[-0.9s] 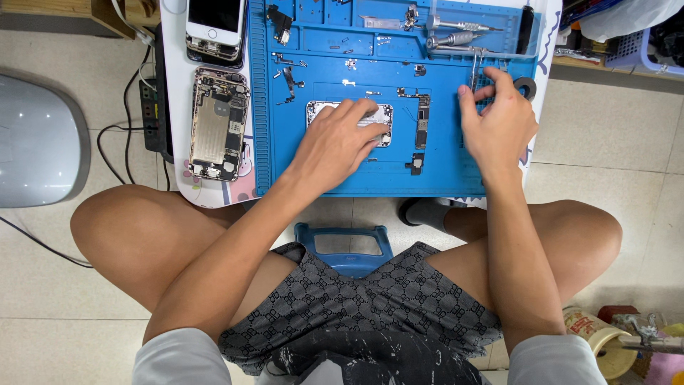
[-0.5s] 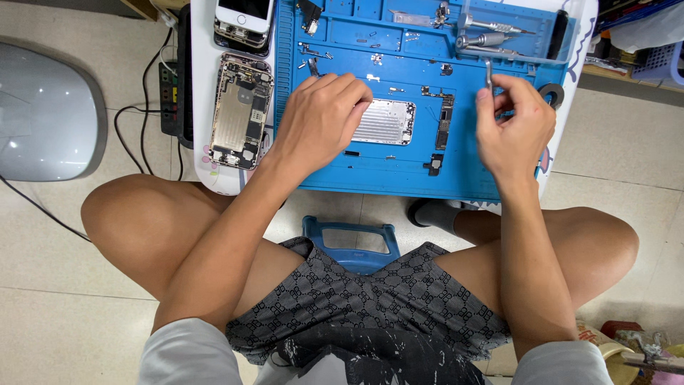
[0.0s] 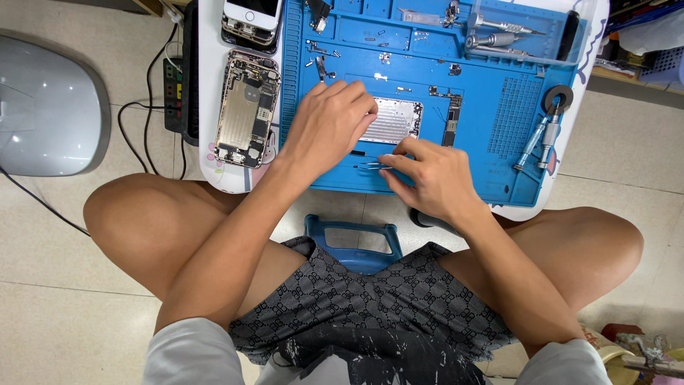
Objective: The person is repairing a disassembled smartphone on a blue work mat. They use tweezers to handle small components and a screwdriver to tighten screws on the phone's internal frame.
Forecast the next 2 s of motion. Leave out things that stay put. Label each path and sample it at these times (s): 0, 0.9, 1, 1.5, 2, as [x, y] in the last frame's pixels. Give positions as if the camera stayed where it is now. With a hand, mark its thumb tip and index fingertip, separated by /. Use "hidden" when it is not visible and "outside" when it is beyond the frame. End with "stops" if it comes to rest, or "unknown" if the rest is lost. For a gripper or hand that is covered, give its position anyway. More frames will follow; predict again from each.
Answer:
metal tweezers: [381, 166] [386, 161] [403, 145] [445, 128] [466, 134]
left hand: [370, 113]/[367, 116] [375, 113]/[376, 118] [381, 111]/[384, 117] [422, 118]/[431, 115] [428, 128]/[433, 121]
right hand: [385, 168]/[384, 164] [389, 163]/[388, 161] [405, 150]/[402, 147] [445, 128]/[443, 121] [466, 131]/[465, 121]

